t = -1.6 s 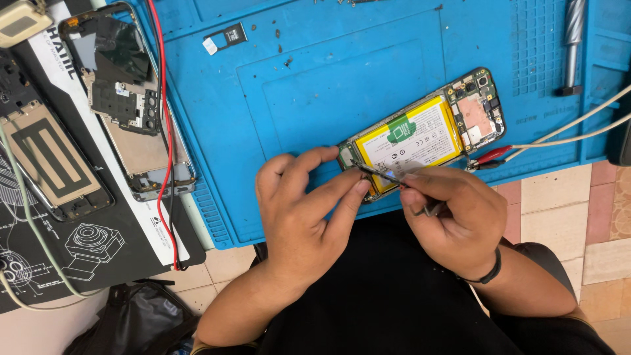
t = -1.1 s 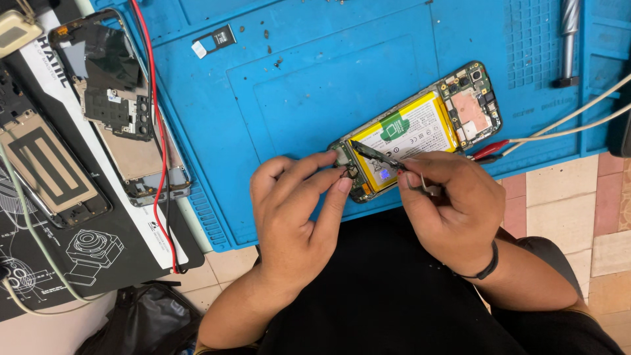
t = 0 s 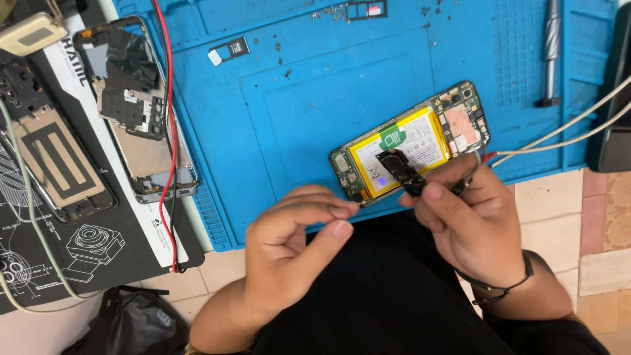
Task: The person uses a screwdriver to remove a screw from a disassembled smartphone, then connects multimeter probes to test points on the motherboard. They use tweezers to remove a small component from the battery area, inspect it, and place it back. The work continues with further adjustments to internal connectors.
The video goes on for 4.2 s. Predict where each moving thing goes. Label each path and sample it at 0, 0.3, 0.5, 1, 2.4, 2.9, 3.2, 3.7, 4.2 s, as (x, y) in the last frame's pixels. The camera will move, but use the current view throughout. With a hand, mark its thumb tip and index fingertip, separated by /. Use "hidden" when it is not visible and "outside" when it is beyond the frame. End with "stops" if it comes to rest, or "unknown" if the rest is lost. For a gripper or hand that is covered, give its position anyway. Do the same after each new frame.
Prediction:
black phone speaker module: (401, 172) (391, 175) (380, 177) (364, 177) (335, 175) (335, 174) (333, 171) (332, 163) (328, 161)
curved metal tweezers: (467, 175) (453, 176) (440, 178) (422, 173) (392, 170) (389, 167) (390, 165) (399, 153) (388, 167)
left hand: (344, 229)/(344, 217) (349, 223)/(358, 208) (351, 219)/(350, 210) (335, 207)/(324, 168) (322, 194)/(319, 175) (308, 175)/(303, 160) (305, 174)/(300, 160) (301, 175)/(297, 158) (304, 169)/(295, 149)
right hand: (435, 190)/(438, 187) (426, 191)/(428, 192) (416, 192)/(419, 195) (401, 189)/(398, 190) (372, 183)/(369, 187) (368, 181)/(364, 183) (366, 177)/(361, 175) (372, 163)/(364, 155) (353, 173)/(359, 153)

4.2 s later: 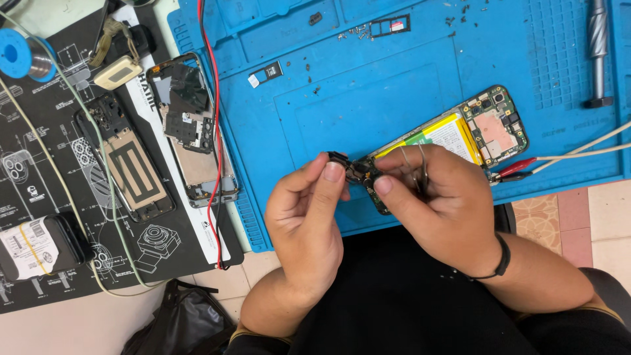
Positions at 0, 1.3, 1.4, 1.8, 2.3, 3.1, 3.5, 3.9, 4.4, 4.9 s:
black phone speaker module: (356, 171) (356, 190) (360, 189) (394, 179) (390, 174) (398, 181) (397, 184) (393, 182) stops
curved metal tweezers: (418, 177) (431, 169) (455, 154) (452, 153) (442, 155) (472, 134) (464, 134) (451, 135) stops
left hand: (333, 178)/(324, 160) (334, 189)/(337, 137) (337, 184)/(345, 136) (375, 171)/(399, 139) (376, 168)/(397, 135) (382, 167)/(412, 136) (385, 168)/(413, 138) (382, 168)/(408, 137) stops
right hand: (382, 182)/(388, 162) (394, 189)/(392, 170) (409, 171)/(408, 153) (410, 156)/(410, 130) (399, 149)/(411, 138) (435, 164)/(434, 153) (424, 162)/(426, 156) (416, 166)/(418, 162) stops

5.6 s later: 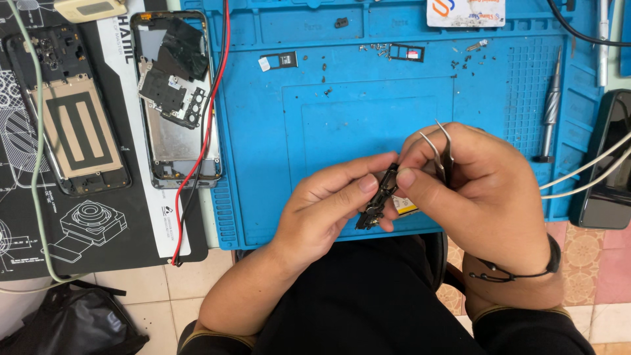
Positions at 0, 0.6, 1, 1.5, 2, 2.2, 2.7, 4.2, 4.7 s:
black phone speaker module: (378, 197) (380, 193) (380, 190) (382, 188) (381, 182) (382, 183) (382, 183) (373, 186) (388, 193)
curved metal tweezers: (444, 161) (438, 167) (436, 174) (441, 177) (449, 171) (442, 175) (437, 174) (416, 186) (438, 179)
left hand: (364, 180)/(393, 159) (371, 207)/(390, 158) (369, 201)/(388, 157) (369, 196)/(389, 158) (371, 191)/(387, 151) (371, 193)/(388, 154) (370, 200)/(383, 154) (361, 187)/(352, 137) (370, 205)/(365, 157)
right hand: (404, 178)/(411, 173) (400, 177)/(410, 174) (398, 175)/(409, 172) (399, 169)/(416, 161) (415, 176)/(417, 157) (409, 181)/(412, 160) (402, 172)/(406, 161) (387, 195)/(388, 170) (405, 182)/(415, 189)

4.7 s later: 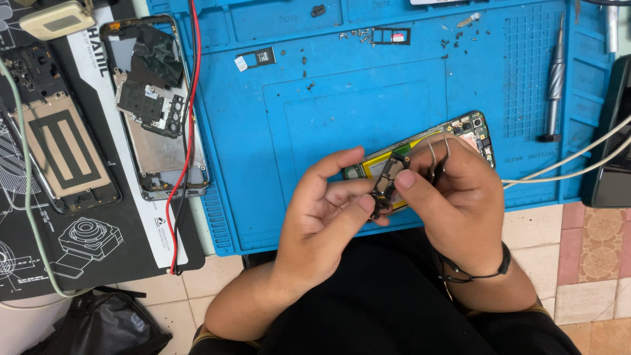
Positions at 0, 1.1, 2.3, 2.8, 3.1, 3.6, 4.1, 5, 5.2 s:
opened smartphone with yellow-edged battery: (416, 160) (416, 160) (416, 160) (414, 169) (416, 169) (412, 176) (417, 170) (423, 168) (425, 167)
black phone speaker module: (385, 186) (396, 210) (560, 34) outside outside hidden hidden hidden hidden
curved metal tweezers: (436, 169) (461, 216) (618, 27) outside (381, 18) (427, 124) (409, 187) (411, 226) (410, 223)
left hand: (366, 201)/(358, 150) (376, 224)/(363, 178) (345, 199)/(339, 164) (361, 196)/(361, 167) (363, 196)/(360, 168) (378, 234)/(337, 154) (373, 228)/(339, 153) (375, 227)/(340, 154) (374, 222)/(339, 152)
right hand: (401, 173)/(412, 180) (407, 215)/(429, 203) (555, 59)/(574, 40) outside outside (413, 143)/(401, 117) (432, 202)/(404, 178) (417, 216)/(390, 209) (417, 213)/(389, 207)

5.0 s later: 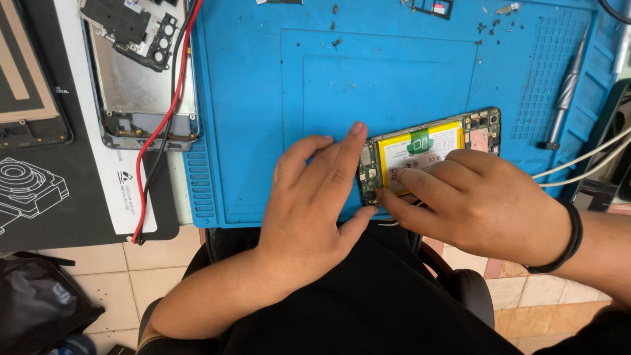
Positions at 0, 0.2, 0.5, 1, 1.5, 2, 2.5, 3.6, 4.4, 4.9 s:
opened smartphone with yellow-edged battery: (428, 156) (430, 155) (431, 154) (434, 156) (433, 157) (434, 158) (433, 158) (481, 127) (474, 128) (462, 131)
curved metal tweezers: (406, 213) (405, 210) (394, 212) (384, 209) (385, 205) (367, 205) (371, 210) (355, 212) (361, 223) (347, 215)
left hand: (370, 210)/(358, 126) (370, 206)/(356, 124) (369, 202)/(352, 122) (368, 201)/(350, 119) (369, 200)/(350, 118) (365, 200)/(340, 116) (338, 195)/(298, 108) (328, 194)/(276, 119) stops
right hand: (412, 204)/(388, 194) (413, 201)/(387, 191) (412, 198)/(386, 189) (416, 193)/(389, 190) (411, 193)/(387, 188) (405, 189)/(380, 189) (402, 186)/(388, 188) (383, 198)/(365, 202) (383, 204)/(391, 204) (379, 206)/(359, 202)

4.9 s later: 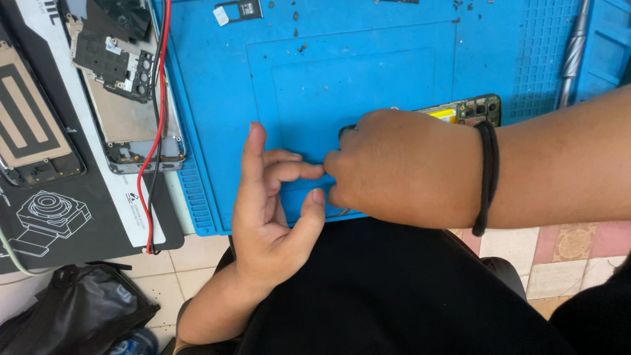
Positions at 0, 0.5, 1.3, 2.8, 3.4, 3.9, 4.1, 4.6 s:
opened smartphone with yellow-edged battery: (456, 113) (421, 144) (406, 141) (427, 143) (426, 143) (407, 150) (396, 153) (389, 156)
curved metal tweezers: (344, 212) (374, 202) (402, 186) (406, 205) (409, 191) (404, 142) (387, 140) (372, 140)
left hand: (320, 194)/(256, 131) (327, 196)/(264, 132) (357, 202)/(338, 147) (383, 223)/(374, 200) (371, 206)/(358, 187) (365, 200)/(343, 156) (364, 197)/(336, 142) (365, 195)/(309, 124)
right hand: (375, 200)/(356, 198) (405, 182)/(360, 181) (418, 179)/(397, 168) (415, 208)/(383, 186) (413, 209)/(386, 184) (411, 165)/(391, 132) (396, 151)/(391, 130) (390, 146)/(384, 133)

